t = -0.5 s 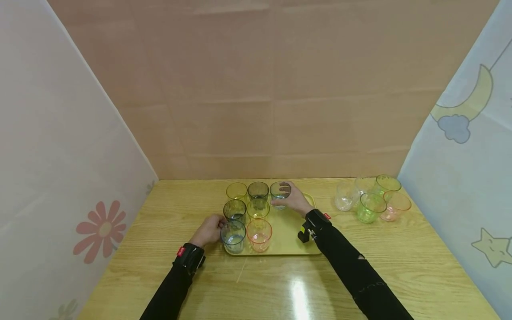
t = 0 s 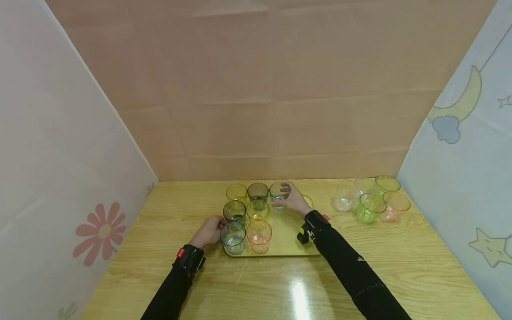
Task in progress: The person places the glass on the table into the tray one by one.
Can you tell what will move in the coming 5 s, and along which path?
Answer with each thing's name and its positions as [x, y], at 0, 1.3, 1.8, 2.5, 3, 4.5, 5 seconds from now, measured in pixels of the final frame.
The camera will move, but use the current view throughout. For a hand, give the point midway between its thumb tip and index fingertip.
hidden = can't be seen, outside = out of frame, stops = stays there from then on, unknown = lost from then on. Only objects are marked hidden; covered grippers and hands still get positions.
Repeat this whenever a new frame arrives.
right hand: [282, 194] [323, 187] [352, 190] [385, 195] [381, 200] [374, 207] [370, 198]

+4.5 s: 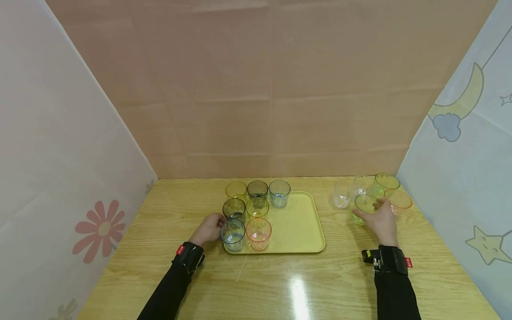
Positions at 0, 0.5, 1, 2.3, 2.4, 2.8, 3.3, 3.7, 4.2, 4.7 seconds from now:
green glass: [365, 209] [365, 204] [342, 202] [298, 207] [294, 207] [286, 211] [282, 213] stops
right hand: [374, 205] [370, 196] [345, 196] [297, 202] [294, 204] [284, 209] [280, 212] [282, 210] [282, 211] [292, 215]

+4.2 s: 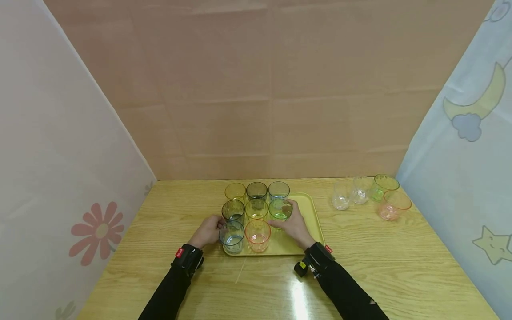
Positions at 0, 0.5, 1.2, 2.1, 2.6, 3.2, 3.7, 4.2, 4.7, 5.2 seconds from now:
clear glass: [342, 197] [342, 197] [342, 197] [342, 197] [342, 196] [334, 196] [332, 197] [330, 199] [327, 199] [317, 205]
right hand: [281, 212] [291, 216] [324, 199] [357, 194] [352, 191] [343, 191] [339, 191] [337, 191] [332, 193] [319, 200]

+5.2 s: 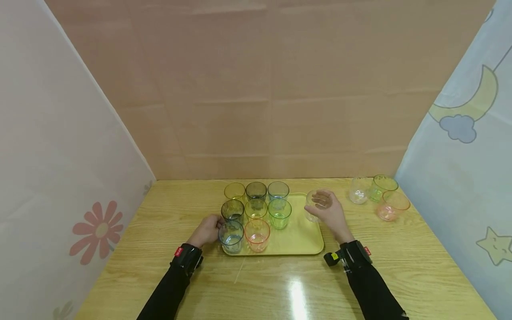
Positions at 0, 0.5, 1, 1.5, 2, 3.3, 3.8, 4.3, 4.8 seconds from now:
clear glass: [316, 205] [308, 213] [299, 226] [288, 233] [283, 235] stops
right hand: [318, 200] [309, 209] [296, 226] [286, 234] [284, 235] [312, 217] [345, 204] [382, 200] [398, 198]

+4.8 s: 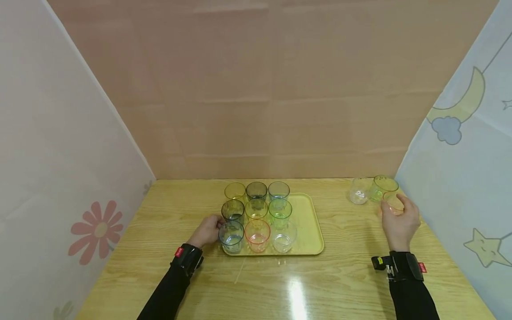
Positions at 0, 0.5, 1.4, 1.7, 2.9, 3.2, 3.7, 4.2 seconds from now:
pink glass: [394, 205] [394, 206] [395, 206] [391, 202] [331, 195] [321, 194] [310, 194] [301, 195]
right hand: [400, 199] [405, 198] [400, 201] [396, 196] [332, 190] [322, 189] [311, 190] [302, 192]

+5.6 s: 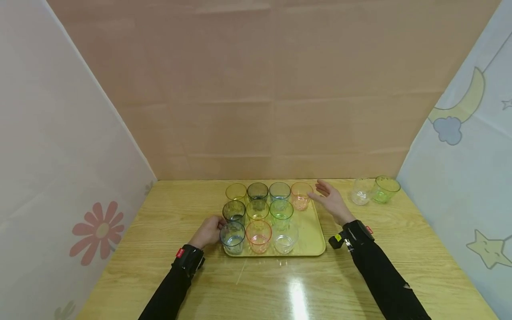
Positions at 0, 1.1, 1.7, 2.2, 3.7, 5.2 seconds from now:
clear glass: [362, 192] [362, 192] [360, 191] [354, 192] [331, 195] [306, 214]
right hand: [320, 187] [375, 186] [374, 187] [365, 184] [332, 189] [308, 213]

